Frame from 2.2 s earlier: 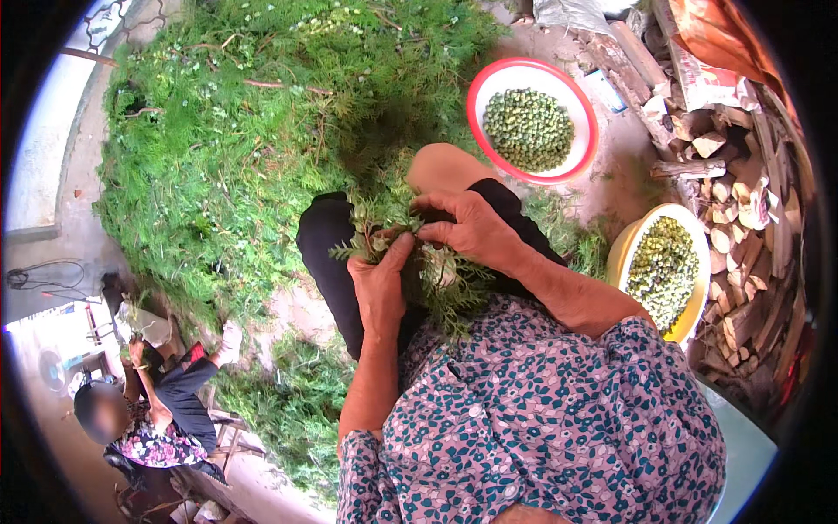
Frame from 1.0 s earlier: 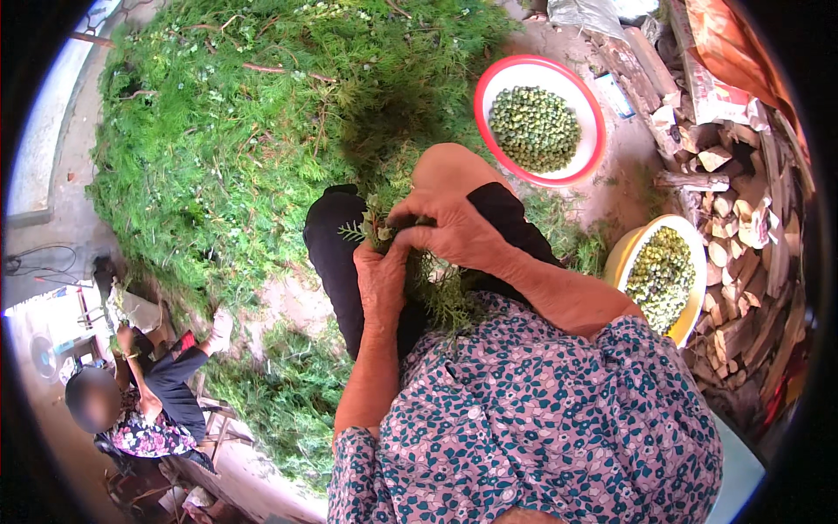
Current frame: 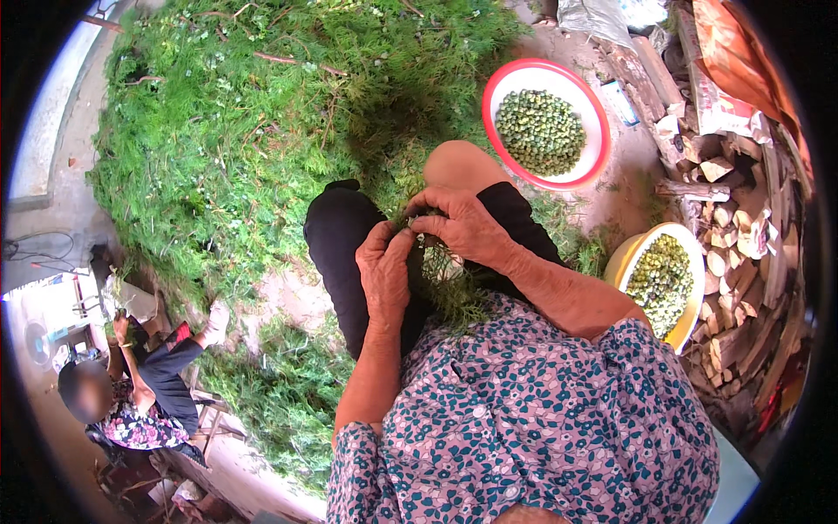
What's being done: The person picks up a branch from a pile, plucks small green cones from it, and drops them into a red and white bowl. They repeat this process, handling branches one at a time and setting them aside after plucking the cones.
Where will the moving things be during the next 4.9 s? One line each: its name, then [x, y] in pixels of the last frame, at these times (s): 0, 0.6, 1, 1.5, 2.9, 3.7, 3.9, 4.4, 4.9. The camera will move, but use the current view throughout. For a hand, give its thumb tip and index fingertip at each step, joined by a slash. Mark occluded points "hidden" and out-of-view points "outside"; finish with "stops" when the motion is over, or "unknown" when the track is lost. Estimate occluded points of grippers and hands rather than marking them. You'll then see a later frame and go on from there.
left hand: [408, 230]/[412, 228] [394, 226]/[400, 230] [399, 225]/[409, 228] [398, 227]/[405, 227] [402, 239]/[403, 232] [404, 230]/[408, 228] [397, 225]/[401, 220] [391, 221]/[394, 216] [393, 227]/[395, 223]
right hand: [417, 223]/[412, 213] [426, 197]/[415, 199] [415, 214]/[400, 199] [417, 221]/[407, 207] [432, 187]/[423, 204] [413, 218]/[401, 216] [414, 207]/[404, 204] [415, 220]/[402, 203] [416, 217]/[404, 207]

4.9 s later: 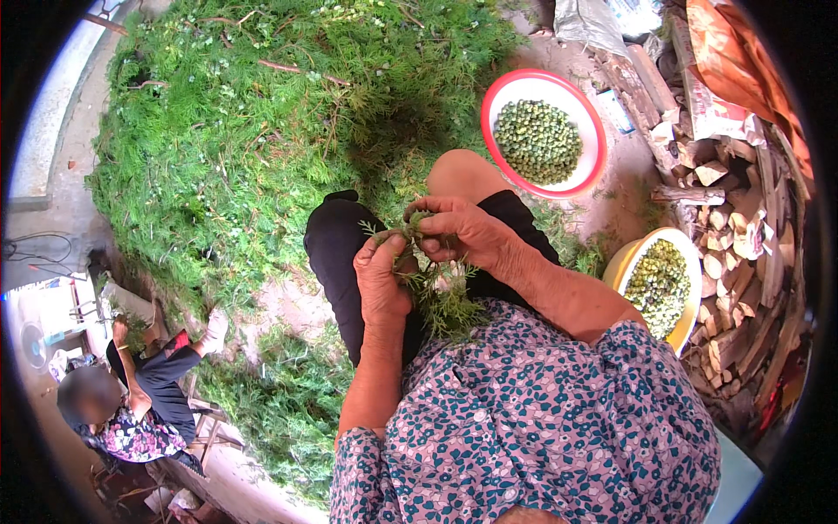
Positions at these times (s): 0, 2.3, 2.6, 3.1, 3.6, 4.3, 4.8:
feathery cypress branch with thin stem: [429, 269] [368, 146] [309, 185] [277, 366] hidden hidden hidden
left hand: [397, 235]/[399, 232] [334, 255]/[319, 225] [343, 315]/[316, 292] [326, 418]/[323, 411] [361, 450]/[361, 449] [225, 231]/[221, 220] [267, 129]/[267, 124]
right hand: [420, 225]/[408, 215] [357, 134]/[349, 149] [303, 159]/[299, 174] [333, 202]/[328, 202] [352, 179]/[348, 175] [384, 91]/[379, 95] [352, 73]/[351, 60]

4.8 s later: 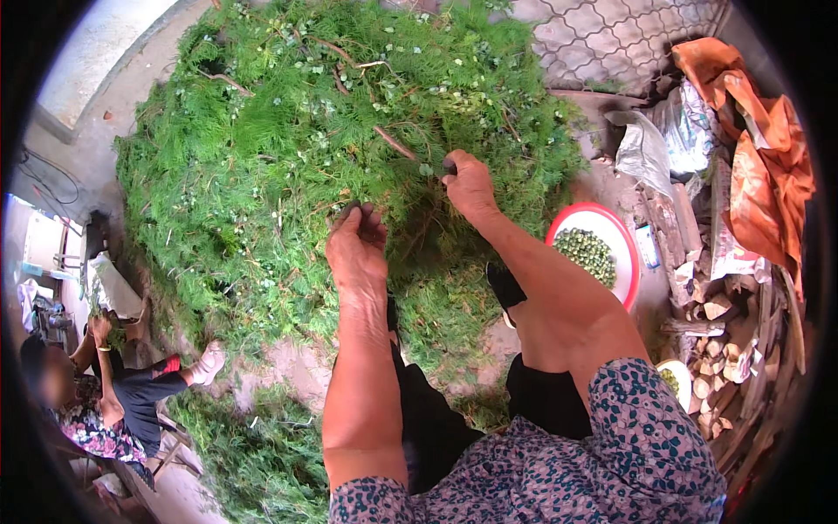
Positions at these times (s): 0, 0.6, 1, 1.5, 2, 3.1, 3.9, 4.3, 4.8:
tiny cypress sprig with cones: [432, 162] [423, 155] [416, 171] [401, 176] [400, 182] [407, 172] hidden hidden hidden
bushy cypress sprig with cones: hidden hidden hidden hidden hidden hidden [368, 98] [385, 116] [414, 156]
left hand: [354, 210]/[355, 204] [369, 194]/[370, 187] [398, 183]/[400, 181] [389, 186]/[380, 178] [386, 176]/[389, 178] [381, 182]/[383, 181] [337, 189]/[344, 196] [341, 187]/[346, 189] [414, 179]/[400, 176]
right hand: [448, 176]/[450, 160] [429, 146]/[431, 147] [424, 163]/[424, 168] [405, 168]/[405, 176] [404, 169]/[402, 175] [417, 175]/[417, 180] [370, 95]/[376, 91] [405, 93]/[410, 97] [434, 143]/[440, 147]

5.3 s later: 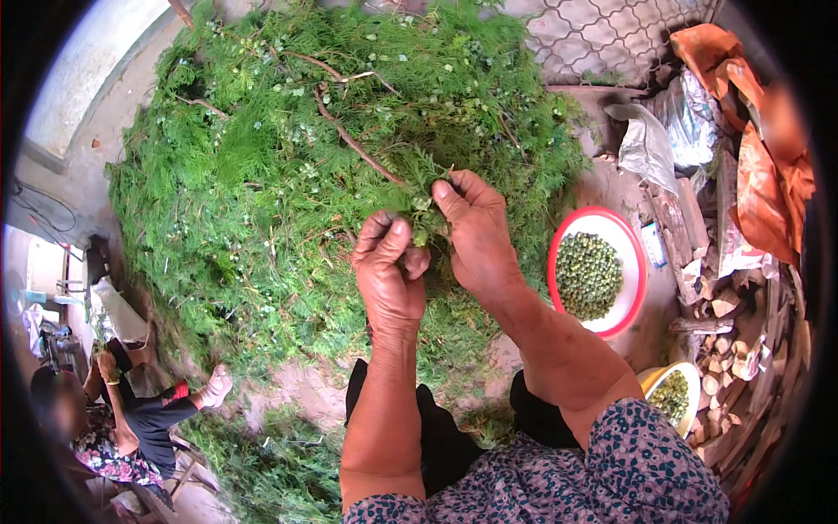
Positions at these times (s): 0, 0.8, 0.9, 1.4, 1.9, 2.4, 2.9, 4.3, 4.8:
bushy cypress sprig with cones: [423, 203] [414, 229] [414, 231] [426, 243] [424, 208] [429, 204] [419, 219] [436, 185] [434, 193]
left hand: [402, 221]/[398, 213] [382, 208]/[383, 200] [393, 210]/[390, 202] [389, 214]/[393, 210] [339, 218]/[346, 217] [426, 223]/[419, 222] [390, 214]/[389, 212] [429, 218]/[424, 223] [420, 220]/[415, 219]
right hand: [437, 184]/[434, 185] [430, 192]/[416, 191] [426, 194]/[413, 192] [422, 207]/[410, 206] [434, 186]/[439, 193] [432, 192]/[437, 199] [431, 185]/[425, 194] [454, 170]/[450, 170] [423, 205]/[425, 212]

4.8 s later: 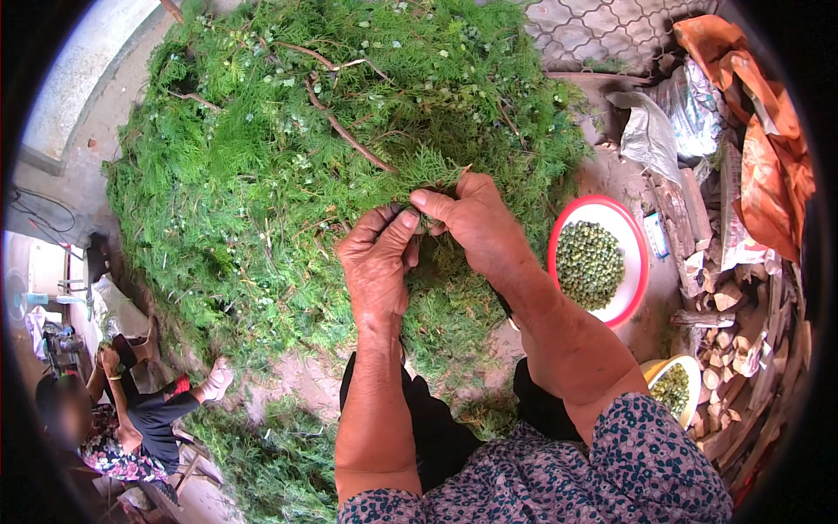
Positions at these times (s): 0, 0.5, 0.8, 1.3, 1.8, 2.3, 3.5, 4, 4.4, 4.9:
handful of small green cones: hidden [388, 244] [389, 244] [389, 244] [389, 244] hidden [377, 227] [474, 219] [531, 216] [576, 214]
left hand: [413, 212]/[407, 211] [379, 209]/[388, 202] [410, 213]/[404, 204] [422, 214]/[409, 215] [385, 210]/[384, 205] [424, 214]/[421, 213] [325, 215]/[364, 200] [455, 221]/[465, 198] [458, 205]/[470, 197] [364, 204]/[386, 198]
right hand: [416, 196]/[418, 203] [444, 167]/[430, 178] [431, 175]/[427, 178] [422, 192]/[423, 204] [448, 165]/[425, 174] [431, 182]/[414, 203] [436, 192]/[413, 199] [438, 211]/[426, 209] [456, 221]/[458, 213] [585, 195]/[579, 201]

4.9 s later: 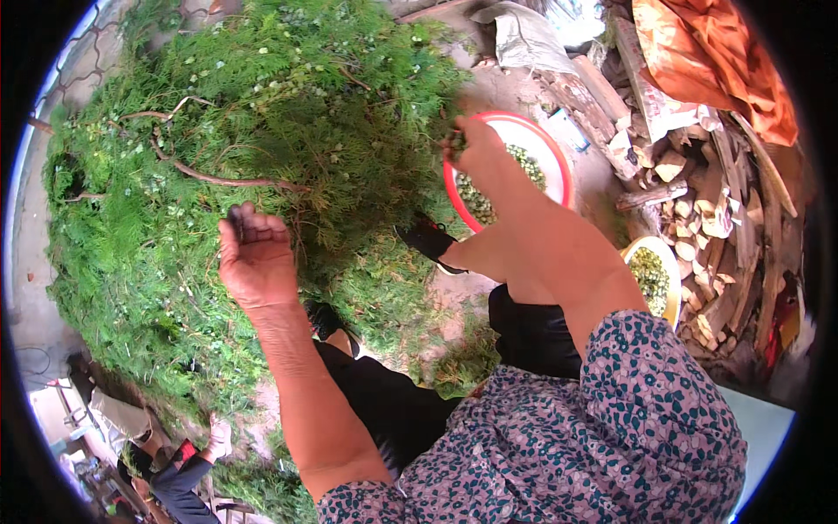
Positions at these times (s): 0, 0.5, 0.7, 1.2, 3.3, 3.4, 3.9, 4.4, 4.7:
large forked cypress branch with cones: [168, 118] [168, 118] [168, 118] [168, 118] [223, 153] [259, 169] [260, 193] [263, 205] [260, 200]
left hand: [220, 229]/[234, 215] [222, 235]/[233, 227] [233, 233]/[242, 228] [211, 260]/[216, 252] [226, 246]/[230, 238] [251, 229]/[256, 218] [260, 211]/[263, 203] [268, 222]/[268, 210] [270, 229]/[267, 220]
right hand: [456, 119]/[453, 127] [475, 106]/[473, 111] [377, 124]/[373, 122] [213, 142]/[210, 134] [293, 234]/[306, 236] [315, 266]/[327, 260] [345, 303]/[344, 281] [302, 201]/[286, 188] [278, 187]/[272, 177]

